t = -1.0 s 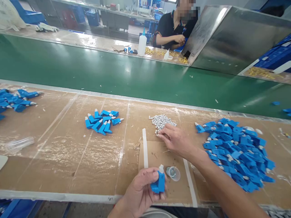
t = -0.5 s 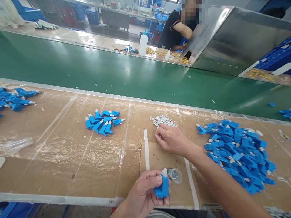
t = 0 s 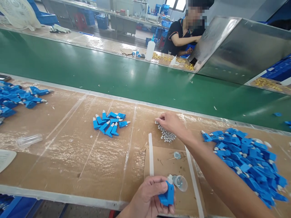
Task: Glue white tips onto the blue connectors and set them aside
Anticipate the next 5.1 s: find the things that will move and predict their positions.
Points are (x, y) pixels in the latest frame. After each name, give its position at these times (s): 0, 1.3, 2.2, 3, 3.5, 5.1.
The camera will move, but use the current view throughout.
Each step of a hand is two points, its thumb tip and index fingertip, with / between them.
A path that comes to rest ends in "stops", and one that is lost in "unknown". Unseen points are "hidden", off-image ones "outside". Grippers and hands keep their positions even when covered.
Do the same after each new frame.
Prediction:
blue connector with white nozzle: (167, 193) (191, 171) (184, 176) (193, 187) (193, 188) hidden
small white tip: hidden (209, 170) (219, 179) (199, 182) (199, 183) hidden
left hand: (167, 184)/(170, 192) (191, 162)/(195, 170) (183, 168)/(188, 173) (195, 182)/(199, 185) (196, 183)/(199, 186) (113, 107)/(113, 108)
right hand: (158, 119)/(161, 125) (212, 169)/(204, 168) (221, 176)/(214, 177) (203, 185)/(198, 185) (201, 184)/(201, 187) (230, 113)/(228, 113)

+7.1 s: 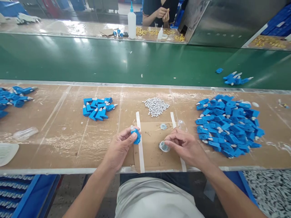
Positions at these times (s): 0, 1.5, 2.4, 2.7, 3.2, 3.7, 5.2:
blue connector with white nozzle: (135, 136) (165, 149) (161, 149) (154, 147) (152, 149) (154, 149) (154, 148)
thin wooden glue stick: (165, 144) (170, 140) (174, 140) (168, 145) (165, 143) (165, 143) hidden
small white tip: hidden hidden hidden hidden hidden (148, 113) (186, 133)
left hand: (138, 134)/(140, 129) (164, 141)/(169, 146) (159, 142)/(166, 146) (152, 141)/(157, 142) (148, 140)/(153, 142) (149, 139)/(154, 143) (155, 145)/(160, 142)
right hand: (165, 141)/(165, 145) (179, 140)/(178, 140) (184, 141)/(185, 140) (174, 145)/(173, 146) (157, 114)/(156, 116) (149, 113)/(150, 116) (192, 132)/(184, 134)

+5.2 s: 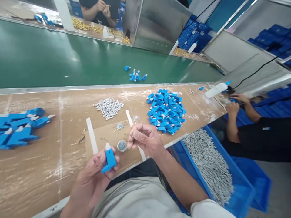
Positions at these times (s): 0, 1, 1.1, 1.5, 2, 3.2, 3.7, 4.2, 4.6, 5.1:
blue connector with white nozzle: (110, 159) (116, 164) (116, 164) (113, 162) (117, 163) (102, 172) (28, 153) outside stops
bunch of blue connectors: (137, 76) (137, 76) (137, 76) (137, 76) (137, 76) (137, 76) (137, 76) (137, 76) (137, 76) (76, 68)
small white tip: (131, 134) (120, 154) (119, 155) (117, 155) (123, 155) hidden hidden hidden hidden hidden
left hand: (106, 157)/(113, 151) (112, 159)/(119, 155) (113, 159)/(119, 155) (113, 156)/(120, 153) (115, 158)/(121, 158) (103, 163)/(113, 169) unknown
right hand: (134, 132)/(131, 136) (120, 157)/(121, 157) (119, 157)/(120, 158) (118, 158)/(121, 158) (122, 157)/(118, 148) (101, 164)/(95, 162) (126, 148)/(122, 142) (125, 87)/(126, 86) (96, 91)/(101, 75) (79, 86)/(83, 76)

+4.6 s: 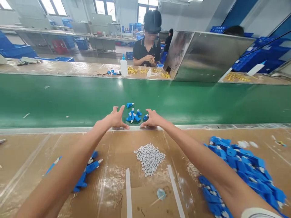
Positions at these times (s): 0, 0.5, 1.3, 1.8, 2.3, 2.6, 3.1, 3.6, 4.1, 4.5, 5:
bunch of blue connectors: (135, 116) (129, 110) (119, 112) (152, 117) (208, 127) (287, 168) (283, 187) hidden hidden hidden hidden
left hand: (132, 132)/(128, 109) (127, 117)/(128, 104) (118, 119)/(121, 107) unknown
right hand: (141, 128)/(146, 110) (127, 121)/(132, 111) (121, 122)/(124, 109) unknown

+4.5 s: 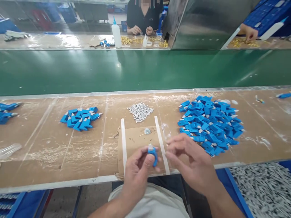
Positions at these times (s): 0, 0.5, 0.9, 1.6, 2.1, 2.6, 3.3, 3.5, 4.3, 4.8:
blue connector with white nozzle: (153, 156) (117, 150) (118, 150) (137, 155) (140, 158) (140, 158) (129, 156) (127, 156) (123, 160) (123, 161)
thin wooden glue stick: hidden (152, 151) (149, 152) (159, 146) (150, 150) (149, 152) (154, 149) (149, 152) (149, 152) hidden
left hand: (152, 153)/(156, 149) (116, 141)/(122, 145) (117, 143)/(122, 146) (134, 149)/(141, 153) (138, 150)/(147, 152) (138, 151)/(146, 154) (127, 149)/(134, 150) (124, 150)/(131, 150) (120, 154)/(128, 154) (120, 154)/(127, 154)
right hand: (167, 151)/(165, 150) (151, 150)/(151, 149) (149, 151)/(147, 153) (162, 143)/(161, 143) (151, 148)/(149, 149) (150, 150)/(147, 150) (155, 149)/(152, 149) (151, 150)/(149, 147) (140, 122)/(139, 126) (133, 125)/(132, 128)

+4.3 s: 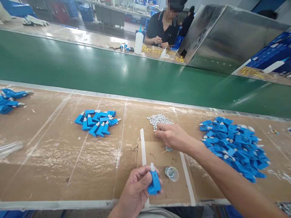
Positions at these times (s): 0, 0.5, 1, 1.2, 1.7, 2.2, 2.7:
blue connector with white nozzle: (154, 182) (152, 182) (162, 183) (183, 197) (192, 194) (188, 191) (186, 187)
small white tip: hidden hidden (212, 165) (222, 172) (218, 179) (215, 183) (196, 182)
left hand: (151, 173)/(158, 174) (150, 173)/(156, 173) (162, 176)/(166, 175) (182, 185)/(185, 184) (192, 183)/(196, 185) (188, 182)/(192, 186) (185, 181)/(188, 181)
right hand: (162, 134)/(160, 138) (157, 137)/(155, 140) (214, 172)/(215, 165) (226, 175)/(222, 169) (221, 181)/(221, 176) (216, 182)/(213, 183) (199, 184)/(196, 185)

